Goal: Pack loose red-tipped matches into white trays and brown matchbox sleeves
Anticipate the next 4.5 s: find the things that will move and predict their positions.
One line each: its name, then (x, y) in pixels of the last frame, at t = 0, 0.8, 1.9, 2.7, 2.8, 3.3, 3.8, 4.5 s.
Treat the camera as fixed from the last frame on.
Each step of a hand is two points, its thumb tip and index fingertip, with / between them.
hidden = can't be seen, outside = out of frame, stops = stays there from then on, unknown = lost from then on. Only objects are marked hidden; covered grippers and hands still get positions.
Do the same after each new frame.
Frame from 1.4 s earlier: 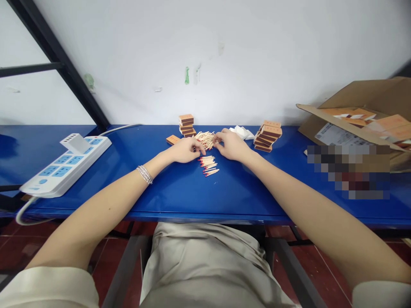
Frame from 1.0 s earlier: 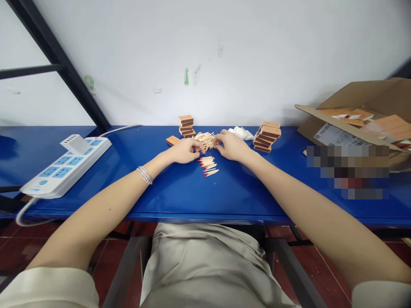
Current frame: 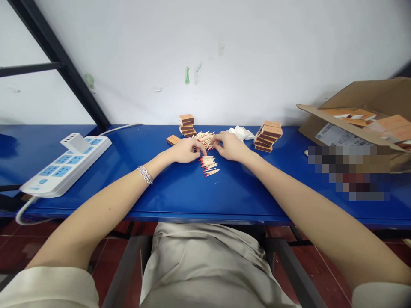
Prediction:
right hand: (215, 145)/(211, 145) (222, 148)/(216, 147) (222, 146)/(219, 148) (216, 152)/(212, 153) (220, 152)/(215, 153) (210, 152)/(208, 153) (212, 147)/(209, 149) (212, 149)/(209, 149)

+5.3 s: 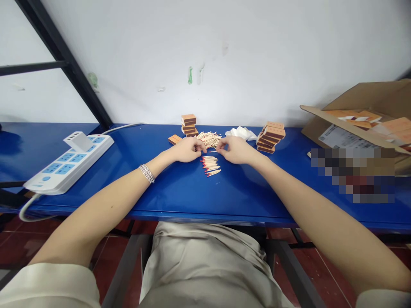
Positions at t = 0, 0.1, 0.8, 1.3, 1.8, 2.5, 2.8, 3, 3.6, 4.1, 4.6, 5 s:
white matchbox tray: hidden hidden hidden (239, 142) (238, 141) (235, 147) (226, 168) (228, 171) stops
bunch of red-tipped matches: (211, 166) (211, 166) (211, 166) (212, 165) (209, 162) (209, 162) (208, 162) (206, 162) (206, 162) (207, 161) (209, 160) (215, 159)
left hand: (197, 154)/(206, 154) (198, 154)/(206, 154) (201, 152)/(208, 156) (218, 182)/(213, 161) (211, 168)/(213, 160) (211, 167)/(213, 162) (211, 167)/(212, 162) (210, 170)/(211, 161) (206, 166)/(202, 166) (203, 165)/(198, 166) (206, 162)/(201, 165) (214, 161)/(209, 165)
right hand: (220, 152)/(217, 153) (216, 153)/(213, 154) (216, 150)/(213, 151) (247, 123)/(244, 122) (237, 136)/(237, 134) (240, 152)/(238, 152) (231, 173)/(227, 175) (223, 166)/(223, 165) (209, 167)/(206, 164) (209, 166)/(211, 165) (210, 162)/(211, 162) (217, 162)/(219, 163)

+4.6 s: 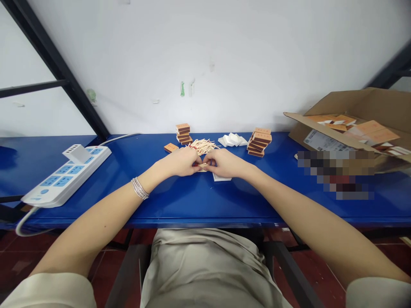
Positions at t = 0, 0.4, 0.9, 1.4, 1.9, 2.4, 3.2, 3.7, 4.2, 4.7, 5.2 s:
bunch of red-tipped matches: (204, 166) (209, 165) (218, 170) (221, 172) (220, 174) (219, 173) (217, 174) (216, 174) (217, 174) hidden hidden
left hand: (200, 168)/(196, 171) (207, 167)/(203, 171) (217, 172)/(215, 175) (219, 172)/(218, 174) (218, 174)/(219, 174) (216, 175)/(216, 174) (205, 173)/(210, 172) (209, 172)/(211, 173) (202, 178)/(198, 162) (201, 171)/(203, 163) (199, 169)/(196, 167)
right hand: (204, 168)/(205, 168) (211, 168)/(212, 168) (222, 171)/(223, 167) (231, 185)/(228, 174) (229, 184)/(226, 173) (225, 175)/(224, 171) (222, 178)/(220, 176) (222, 179)/(219, 174) (221, 185)/(218, 172) (205, 172)/(205, 162) (202, 169)/(203, 170)

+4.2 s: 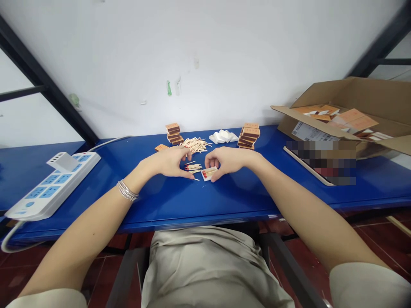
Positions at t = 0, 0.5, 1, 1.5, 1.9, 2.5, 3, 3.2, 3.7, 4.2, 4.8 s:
small bunch of red-tipped matches: (193, 168) (195, 167) (193, 166) (195, 162) (204, 159) (211, 165) (213, 167) (212, 168) (211, 169) (209, 167) hidden
left hand: (194, 178)/(190, 161) (194, 170)/(195, 162) (192, 169)/(188, 167) (192, 165)/(189, 165) (203, 163)/(200, 165) (210, 170)/(210, 171) (209, 170)/(210, 168) (205, 170)/(204, 168) (205, 170)/(205, 170) (200, 170)/(202, 171) (206, 169)/(207, 169)
right hand: (213, 183)/(210, 170) (197, 172)/(197, 162) (195, 168)/(196, 170) (194, 165)/(197, 166) (204, 163)/(206, 163) (213, 171)/(215, 170) (220, 172)/(218, 167) (221, 171)/(220, 169) (218, 171)/(216, 169) (219, 170)/(217, 168) (219, 167)/(215, 162)

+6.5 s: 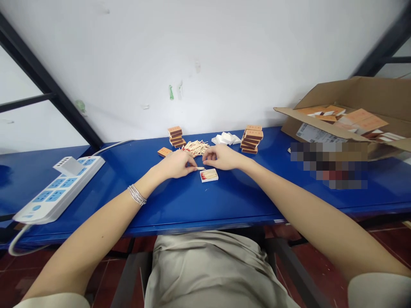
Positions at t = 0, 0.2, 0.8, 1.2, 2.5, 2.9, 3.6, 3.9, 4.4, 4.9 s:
few red-tipped matches: (200, 169) (199, 164) (199, 161) (208, 169) (210, 173) hidden hidden hidden hidden hidden
red-tipped match: hidden hidden hidden hidden hidden (199, 165) (206, 167) (211, 173) (206, 171) (206, 171)
left hand: (196, 169)/(196, 170) (195, 166)/(194, 168) (197, 162)/(196, 164) (207, 171)/(204, 172) (210, 174)/(209, 174) (196, 166)/(194, 163) (202, 166)/(202, 169) (210, 175)/(209, 177) (202, 173)/(200, 172) (205, 174)/(198, 176)
right hand: (205, 164)/(204, 163) (202, 167)/(201, 166) (201, 164)/(202, 164) (212, 172)/(213, 172) (219, 161)/(217, 161) (213, 180)/(210, 169) (218, 183)/(216, 168) (220, 184)/(216, 167) (212, 176)/(213, 171) (214, 179)/(214, 173)

